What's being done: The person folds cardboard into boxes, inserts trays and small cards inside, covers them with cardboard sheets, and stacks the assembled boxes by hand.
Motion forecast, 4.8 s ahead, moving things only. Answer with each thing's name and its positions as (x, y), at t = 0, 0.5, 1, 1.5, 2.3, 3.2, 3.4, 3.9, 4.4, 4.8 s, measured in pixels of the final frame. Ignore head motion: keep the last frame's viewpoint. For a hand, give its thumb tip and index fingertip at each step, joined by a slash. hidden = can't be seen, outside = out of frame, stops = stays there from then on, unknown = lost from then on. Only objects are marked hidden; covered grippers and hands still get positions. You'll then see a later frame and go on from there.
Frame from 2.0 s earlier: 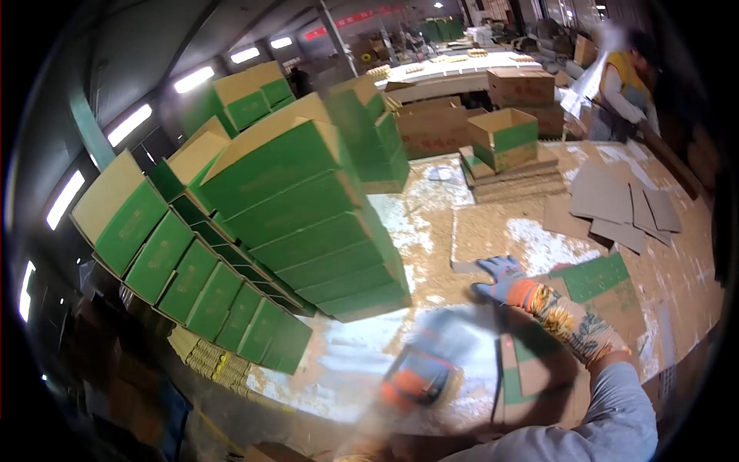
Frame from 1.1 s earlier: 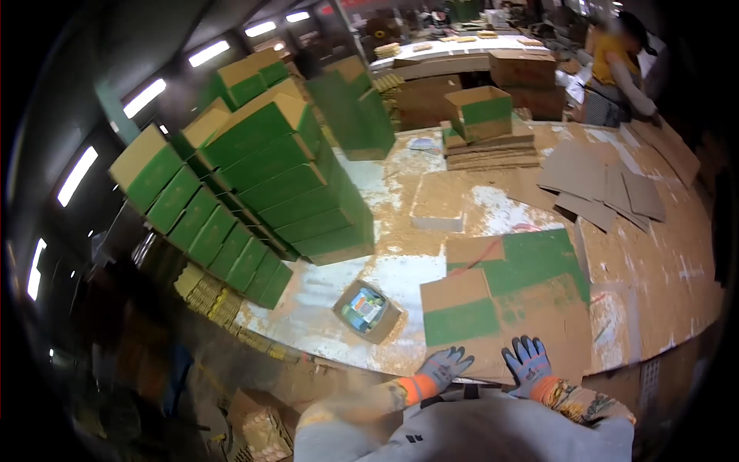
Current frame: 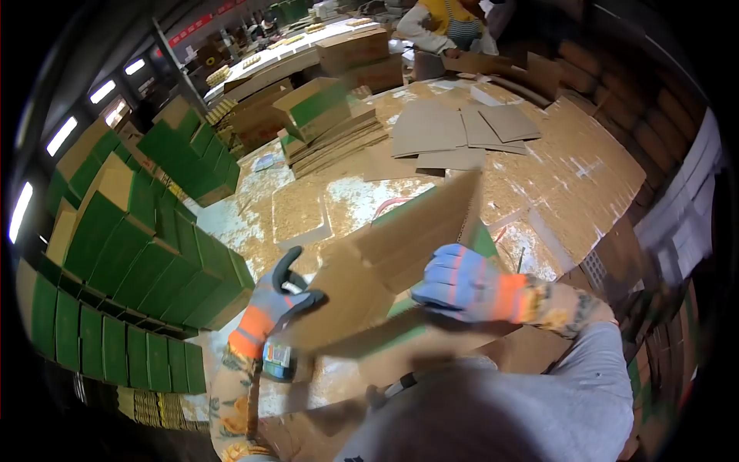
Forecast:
green and brown cardboard box: (387, 271) (378, 290) (373, 308) (397, 257) (403, 275) (418, 316) (417, 310) (418, 272) (431, 259) (431, 259)
white foam tray filled with husks: (525, 248) (525, 248) (525, 248) (525, 248) (462, 209) (429, 250) (425, 283) stops
left hand: (317, 297)/(299, 255) (350, 303)/(325, 263) (314, 302)/(307, 295) (359, 266)/(340, 236) (354, 292)/(352, 263) (347, 266)/(343, 252) (346, 268)/(341, 254) (324, 273)/(316, 260) (279, 345)/(272, 345) (279, 294)/(272, 290)
right hand: (442, 315)/(418, 296) (427, 309)/(410, 295) (438, 297)/(440, 265) (480, 277)/(459, 244) (472, 184)/(478, 178) (448, 210)/(419, 190) (436, 248)/(414, 229) (430, 290)/(433, 271) (424, 276)/(419, 265) (458, 186)/(467, 166)

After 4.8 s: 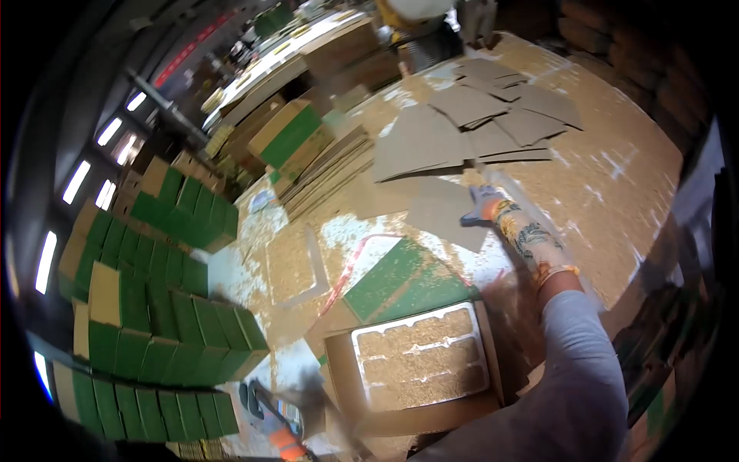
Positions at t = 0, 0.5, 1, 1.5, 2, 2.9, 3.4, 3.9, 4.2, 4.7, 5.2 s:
green and brown cardboard box: (413, 370) (415, 363) (400, 362) (434, 344) (445, 196) (428, 203) stops
green and brown cardboard box: (433, 295) (433, 295) (433, 295) (433, 295) (433, 295) (408, 391) (382, 425) (372, 416) (363, 401) (386, 410) (373, 367)
small colorful card: (271, 407) (406, 374) hidden hidden hidden hidden hidden hidden hidden hidden hidden
plain cardboard sheet: (446, 213) (397, 185) (374, 390) (421, 272) (444, 199) (428, 195) stops
left hand: (263, 395)/(258, 388) (357, 382)/(348, 360) (321, 375)/(332, 355) (386, 358)/(367, 323) (384, 371)/(373, 349) outside/(401, 444) (316, 455)/(323, 434) (299, 424)/(280, 386) (372, 426)/(372, 406) (351, 420)/(280, 398) (347, 416)/(334, 401)
right hand: (464, 225)/(476, 191) (438, 219)/(428, 201) (426, 383)/(414, 353) (492, 332)/(491, 315) (490, 197)/(491, 185) (452, 426)/(434, 412) (415, 426)/(388, 422) (442, 448)/(438, 436) (437, 456)/(400, 433) (424, 414)/(404, 387) (443, 396)/(435, 339)

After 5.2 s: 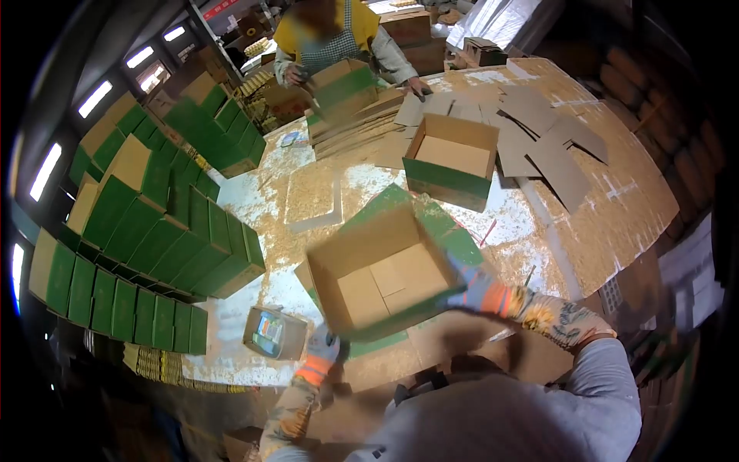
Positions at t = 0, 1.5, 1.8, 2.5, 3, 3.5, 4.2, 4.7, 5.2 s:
green and brown cardboard box: (379, 275) (367, 281) (367, 305) (412, 302) (385, 260) (386, 268) stops
white foam tray filled with husks: (313, 195) (289, 160) (351, 218) (392, 262) (389, 264) (383, 272) (385, 271) (392, 274) (392, 274)
small colorful card: hidden hidden hidden hidden hidden hidden (249, 331) (258, 325) (417, 239)
plain cardboard sheet: hidden hidden hidden hidden hidden hidden hidden (494, 156) (556, 164)
left hand: (338, 328)/(328, 311) (322, 283)/(306, 262) (314, 274)/(316, 264) (322, 261)/(319, 252) (325, 257)/(321, 248) (276, 332)/(267, 325) (253, 338)/(247, 336) (245, 330)/(240, 325) (362, 279)/(342, 238)
right hand: (443, 301)/(444, 248) (313, 136)/(309, 141) (376, 176)/(356, 171) (381, 225)/(374, 214) (395, 236)/(378, 223) (376, 292)/(362, 248) (373, 291)/(360, 248) (508, 194)/(515, 172) (544, 196)/(568, 175)

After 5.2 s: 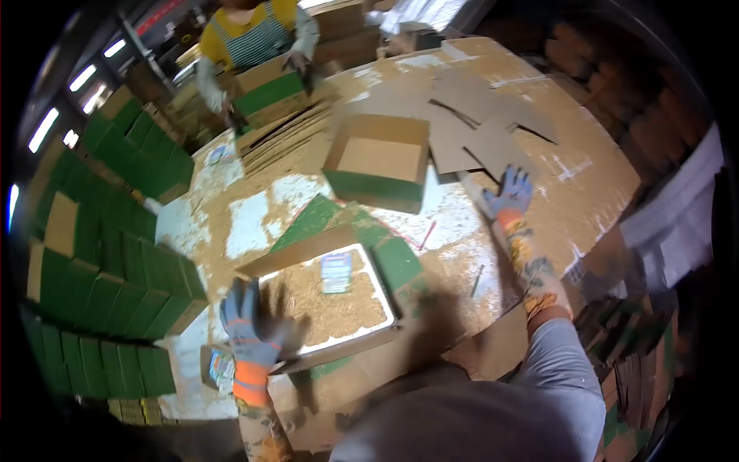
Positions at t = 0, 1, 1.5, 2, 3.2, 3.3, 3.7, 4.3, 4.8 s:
green and brown cardboard box: (318, 303) (304, 301) (306, 311) (321, 305) (40, 232) (41, 236) (41, 222) stops
green and brown cardboard box: (398, 346) (398, 346) (398, 346) (398, 346) (398, 346) (398, 346) (398, 346) (348, 305) (334, 316)
plain cardboard sheet: (499, 156) (293, 314) (312, 312) (328, 306) hidden hidden hidden hidden hidden
left hand: (284, 324)/(254, 287) (239, 323)/(242, 302) (244, 324)/(252, 301) (283, 326)/(279, 310) (51, 294)/(56, 288) (54, 297)/(54, 286) (54, 307)/(46, 311) (365, 390)/(349, 359) (263, 367)/(271, 346)
right hand: (486, 192)/(513, 166) (310, 344)/(289, 323) (316, 352)/(277, 332) (379, 294)/(366, 271) (57, 191)/(68, 200) (65, 196)/(78, 197) (133, 288)/(135, 265) (347, 346)/(333, 307) (345, 318)/(330, 300)

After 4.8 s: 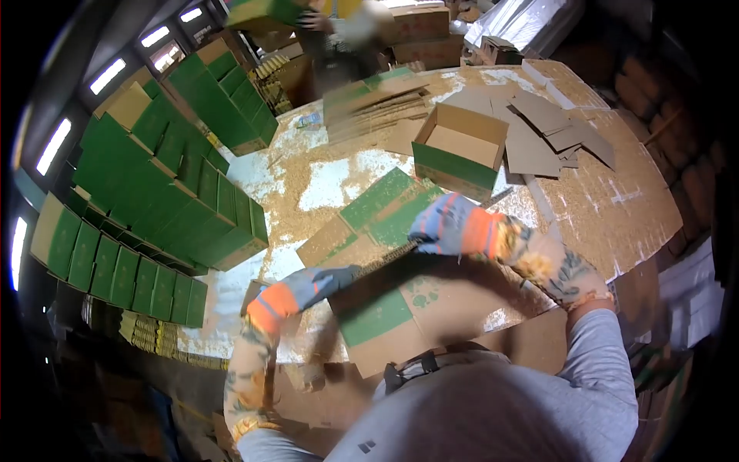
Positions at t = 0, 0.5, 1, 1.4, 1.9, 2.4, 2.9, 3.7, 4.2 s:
green and brown cardboard box: (404, 263) (346, 227) (361, 273) (363, 265) (395, 247) (396, 250) (399, 274) (416, 279) (399, 242)
white foam tray filled with husks: hidden hidden hidden hidden (595, 243) (581, 259) (412, 172) (380, 244) (377, 250)
left hand: (336, 281)/(346, 268) (274, 234)/(259, 202) (334, 279)/(290, 242) (312, 263)/(298, 256) (334, 244)/(322, 218) (336, 240)/(327, 215) (336, 235)/(326, 219) (329, 223)/(327, 216) (275, 305)/(265, 301)
right hand: (425, 250)/(416, 232) (441, 270)/(433, 252) (386, 253)/(365, 229) (396, 267)/(402, 217) (490, 264)/(502, 222) (595, 289)/(594, 287) (493, 177)/(472, 173) (427, 225)/(432, 215) (402, 269)/(403, 226)

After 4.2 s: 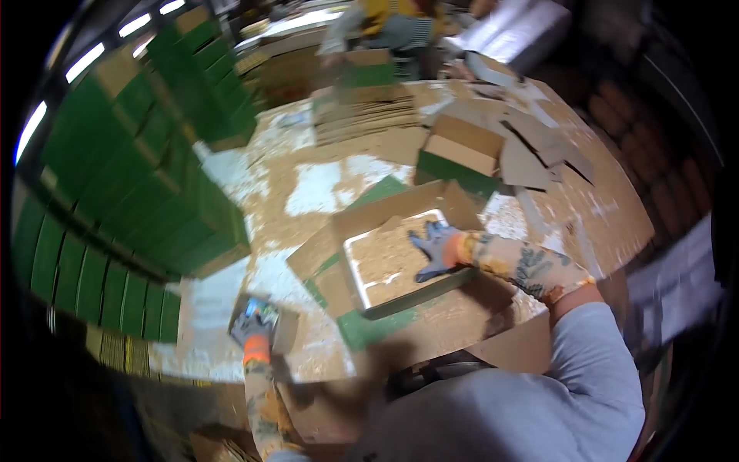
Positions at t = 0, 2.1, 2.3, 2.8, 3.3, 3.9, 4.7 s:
green and brown cardboard box: (460, 156) (460, 156) (460, 156) (460, 156) (460, 156) (460, 156) (463, 187)
green and brown cardboard box: (404, 248) (404, 248) (403, 254) (442, 226) (517, 151) (466, 149) (466, 150)
plain cardboard sheet: hidden (411, 260) (417, 253) (449, 223) (515, 155) (462, 146) (465, 143)
stack of flattened green and brown boxes: (398, 312) (398, 312) (398, 312) (398, 312) (398, 312) (412, 253) (431, 295)
left hand: (265, 320)/(253, 315) (346, 293)/(336, 269) (376, 269)/(358, 259) (413, 207)/(401, 183) (415, 136)/(425, 144) (385, 211)/(378, 214) (442, 169)/(417, 152)
right hand: (420, 278)/(414, 234) (487, 203)/(473, 198) (464, 239)/(456, 230) (503, 219)/(488, 205) (547, 172)/(541, 166) (501, 220)/(498, 218) (519, 166)/(507, 171)

